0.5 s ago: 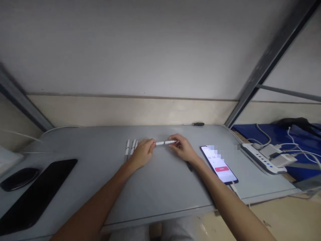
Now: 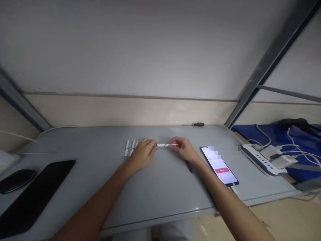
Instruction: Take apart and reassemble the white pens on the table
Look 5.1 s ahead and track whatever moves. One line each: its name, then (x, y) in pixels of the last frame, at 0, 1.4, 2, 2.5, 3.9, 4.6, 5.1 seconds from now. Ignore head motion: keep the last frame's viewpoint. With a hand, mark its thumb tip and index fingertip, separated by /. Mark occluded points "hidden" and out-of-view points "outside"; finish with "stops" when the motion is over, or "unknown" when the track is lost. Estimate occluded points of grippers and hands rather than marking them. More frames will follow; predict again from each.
left hand: (157, 146)/(158, 149) (156, 146)/(158, 149) (150, 143)/(156, 142) (155, 145)/(158, 145) (157, 146)/(158, 147) (156, 146)/(157, 147) (152, 147)/(155, 153)
right hand: (169, 146)/(169, 146) (170, 150)/(167, 148) (178, 144)/(174, 142) (170, 147)/(166, 146) (171, 147)/(172, 145) (171, 145)/(173, 148) (169, 146)/(169, 152)

